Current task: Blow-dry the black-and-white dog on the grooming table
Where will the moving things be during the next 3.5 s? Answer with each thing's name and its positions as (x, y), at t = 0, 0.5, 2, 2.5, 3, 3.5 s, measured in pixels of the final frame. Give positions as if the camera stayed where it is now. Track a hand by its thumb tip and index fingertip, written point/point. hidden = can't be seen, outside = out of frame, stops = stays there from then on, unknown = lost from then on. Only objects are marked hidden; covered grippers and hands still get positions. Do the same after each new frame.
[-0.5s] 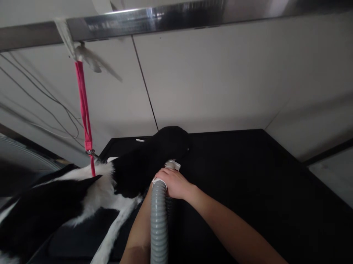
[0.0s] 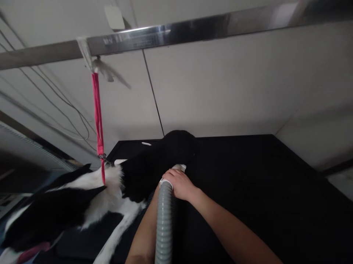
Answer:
grey dryer hose with white brush nozzle: (167, 185) (172, 192) (186, 215) outside outside outside
black-and-white dog: hidden (121, 184) (129, 174) (114, 182) (112, 193) (115, 187)
right hand: (167, 190)/(162, 182) (174, 194)/(170, 188) (186, 220)/(187, 201) outside unknown

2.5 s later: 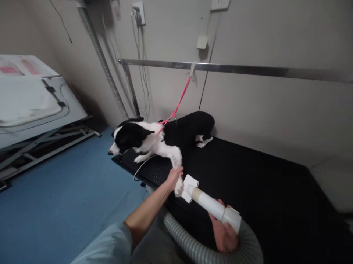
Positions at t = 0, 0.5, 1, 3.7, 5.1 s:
grey dryer hose with white brush nozzle: (221, 212) (226, 212) (232, 213) outside hidden
black-and-white dog: (165, 137) (166, 140) (169, 138) (268, 180) (263, 171)
left hand: (183, 167)/(179, 171) (192, 165)/(190, 172) (191, 161)/(189, 168) (266, 201)/(269, 206) (244, 188)/(245, 196)

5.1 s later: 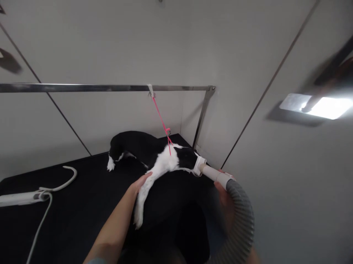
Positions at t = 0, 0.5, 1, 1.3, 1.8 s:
grey dryer hose with white brush nozzle: hidden hidden (196, 196) (203, 199) (223, 230)
black-and-white dog: (156, 153) (147, 150) (147, 151) (147, 152) (151, 152)

